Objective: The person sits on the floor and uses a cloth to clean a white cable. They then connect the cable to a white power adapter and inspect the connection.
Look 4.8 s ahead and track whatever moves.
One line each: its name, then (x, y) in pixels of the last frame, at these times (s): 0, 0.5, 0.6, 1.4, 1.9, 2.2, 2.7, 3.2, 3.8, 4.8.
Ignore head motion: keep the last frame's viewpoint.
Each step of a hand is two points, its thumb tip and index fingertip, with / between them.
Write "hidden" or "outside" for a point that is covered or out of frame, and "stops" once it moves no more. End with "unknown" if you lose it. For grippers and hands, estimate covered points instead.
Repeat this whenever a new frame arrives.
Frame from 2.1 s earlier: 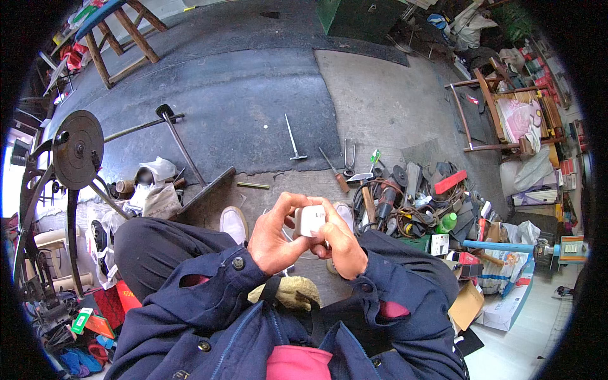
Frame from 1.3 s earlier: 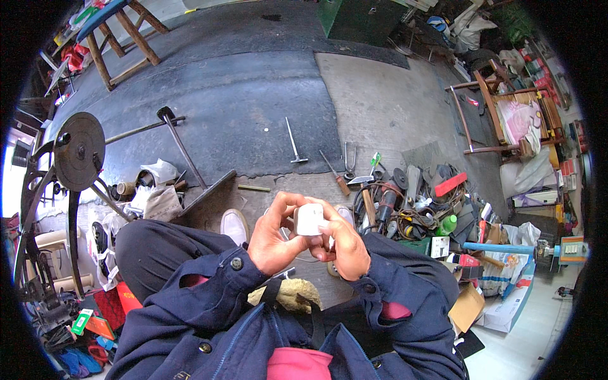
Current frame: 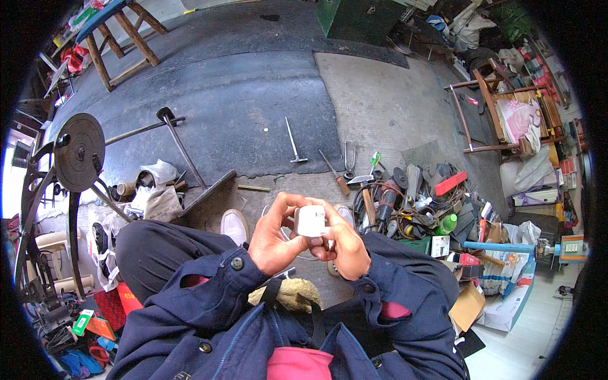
white power adapter: (310, 220) (309, 220) (310, 220) (300, 214) (308, 222) (310, 230) (311, 231) (311, 226) (316, 236) (328, 231)
left hand: (316, 237)/(307, 206) (317, 238)/(307, 207) (316, 238)/(307, 207) (305, 236)/(300, 203) (305, 245)/(306, 213) (312, 250)/(308, 217) (316, 251)/(311, 219) (316, 248)/(316, 210) (315, 257)/(323, 218) (322, 255)/(335, 213)
right hand: (324, 228)/(303, 204) (326, 226)/(303, 204) (325, 226)/(303, 203) (302, 222)/(289, 209) (298, 230)/(290, 208) (316, 241)/(301, 207) (302, 247)/(299, 211) (332, 216)/(306, 211) (325, 214)/(313, 227) (347, 220)/(324, 221)

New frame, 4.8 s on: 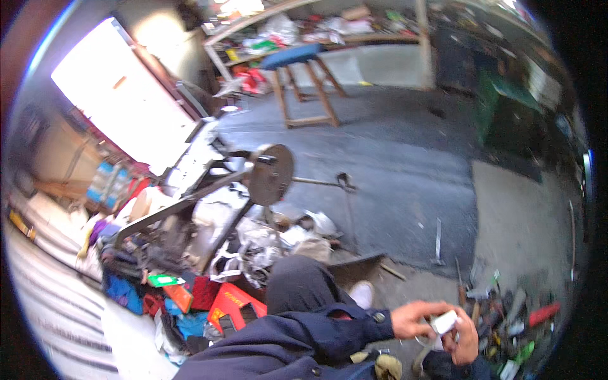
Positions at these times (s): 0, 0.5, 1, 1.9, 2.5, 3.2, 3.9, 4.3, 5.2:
white power adapter: (444, 322) (449, 318) (451, 317) (453, 315) (452, 312) (452, 317) (453, 309) (443, 308) (440, 311)
left hand: (431, 339)/(454, 310) (435, 336)/(458, 313) (435, 334)/(462, 310) (436, 332)/(463, 307) (439, 329)/(462, 304) (439, 328)/(461, 309) (443, 324)/(461, 297) (436, 325)/(447, 299) (437, 326)/(446, 298)
right hand: (461, 317)/(444, 314) (452, 315)/(444, 310) (466, 312)/(447, 314) (464, 308)/(446, 314) (469, 309)/(446, 315) (464, 306)/(446, 314) (469, 306)/(451, 313) (448, 320)/(441, 299) (444, 317)/(442, 295)

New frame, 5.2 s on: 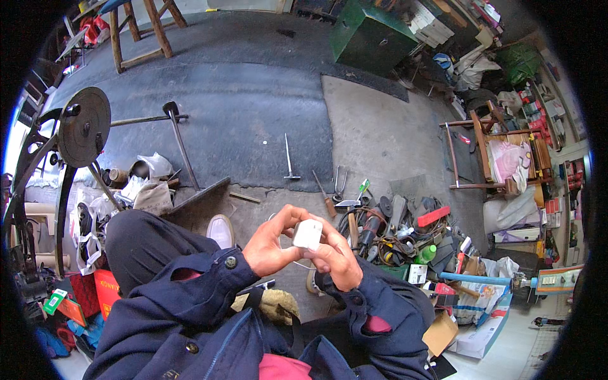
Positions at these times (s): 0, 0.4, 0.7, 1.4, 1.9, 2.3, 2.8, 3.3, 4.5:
white power adapter: (308, 235) (310, 238) (307, 234) (288, 223) (287, 219) (287, 224) (280, 218) (287, 227) (336, 204)
white charging cable: (298, 264) (302, 269) (301, 268) (297, 276) (278, 269) (284, 268) (285, 254) (293, 263) (299, 253)
left hand: (311, 252)/(310, 219) (310, 251)/(310, 221) (310, 250)/(307, 219) (302, 233)/(304, 222) (300, 229)/(301, 211) (284, 213)/(296, 205) (287, 211)/(292, 201) (296, 225)/(300, 221) (285, 170)/(293, 174)
right hand: (315, 242)/(305, 216) (304, 242)/(302, 221) (320, 229)/(303, 217) (352, 226)/(338, 204) (326, 228)/(321, 208) (325, 225)/(317, 219) (316, 229)/(312, 227) (305, 231)/(301, 230) (341, 213)/(327, 199)

